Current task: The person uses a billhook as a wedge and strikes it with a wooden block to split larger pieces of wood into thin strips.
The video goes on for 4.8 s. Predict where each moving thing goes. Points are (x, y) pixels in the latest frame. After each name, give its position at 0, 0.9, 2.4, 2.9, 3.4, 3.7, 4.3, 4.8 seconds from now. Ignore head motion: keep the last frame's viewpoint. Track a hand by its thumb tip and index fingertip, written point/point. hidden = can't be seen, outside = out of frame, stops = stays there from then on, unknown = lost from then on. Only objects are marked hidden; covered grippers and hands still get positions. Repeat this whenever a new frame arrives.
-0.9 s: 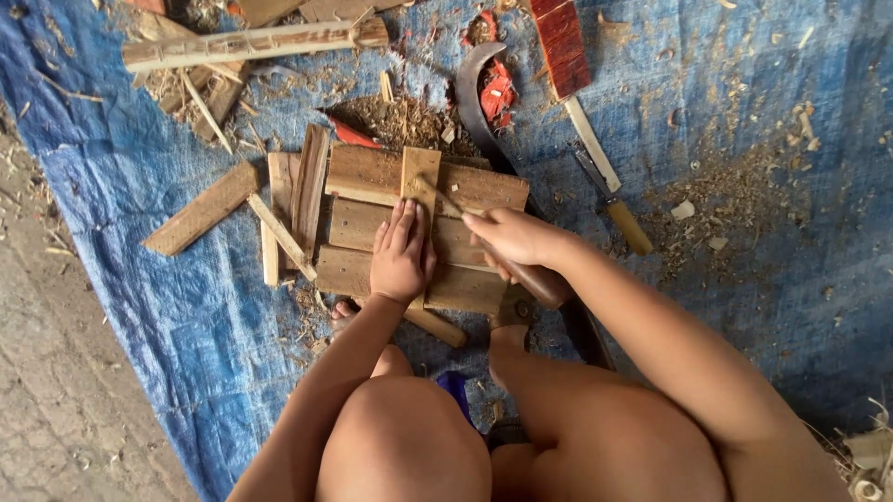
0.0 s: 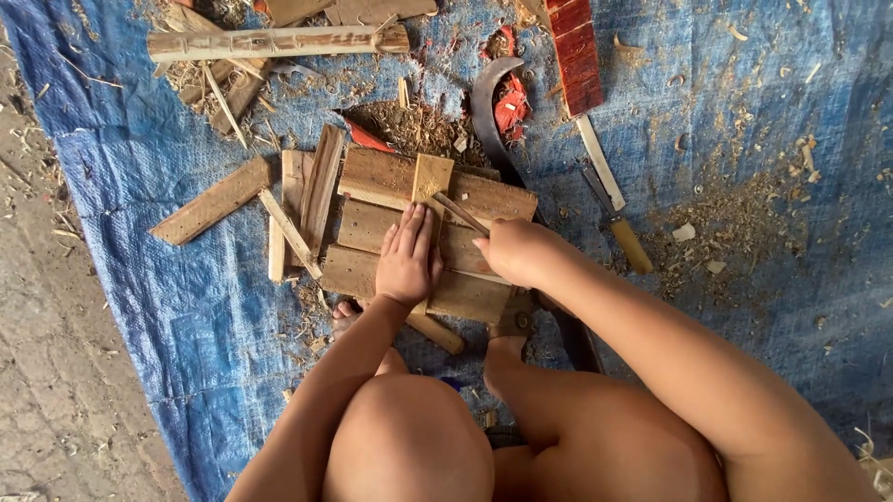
wooden-handled chisel: (497, 238) (516, 221) (493, 251) (516, 226) (520, 220) (523, 208) (546, 202) (541, 200)
right hand: (482, 238)/(505, 249) (508, 220)/(515, 210) (465, 229)/(484, 256) (503, 237)/(526, 238) (500, 227)/(528, 214) (502, 217)/(531, 201) (524, 205)/(544, 190) (522, 210)/(546, 190)

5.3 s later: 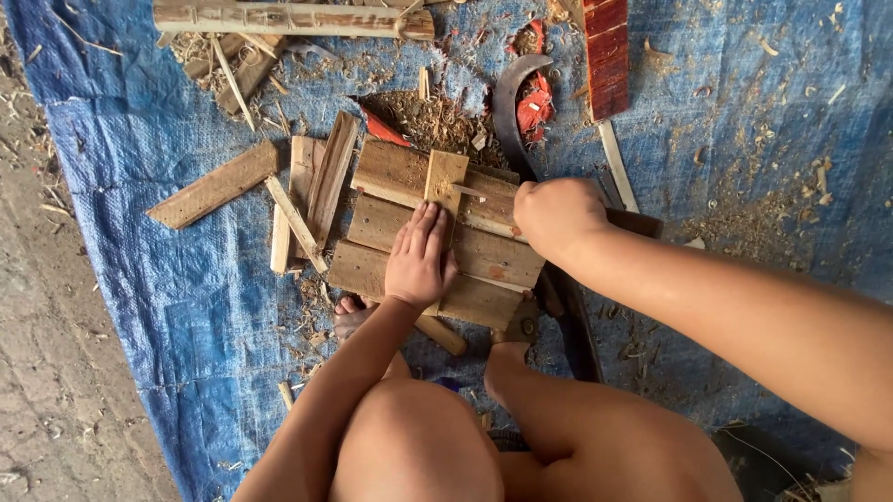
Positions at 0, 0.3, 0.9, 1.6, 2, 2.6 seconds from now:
wooden-handled chisel: (555, 208) (524, 210) (515, 205) (531, 203) (502, 211) (528, 206)
right hand: (539, 199)/(550, 196) (521, 215)/(534, 224) (517, 206)/(528, 222) (521, 200)/(526, 194) (497, 211)/(516, 203) (524, 200)/(530, 192)

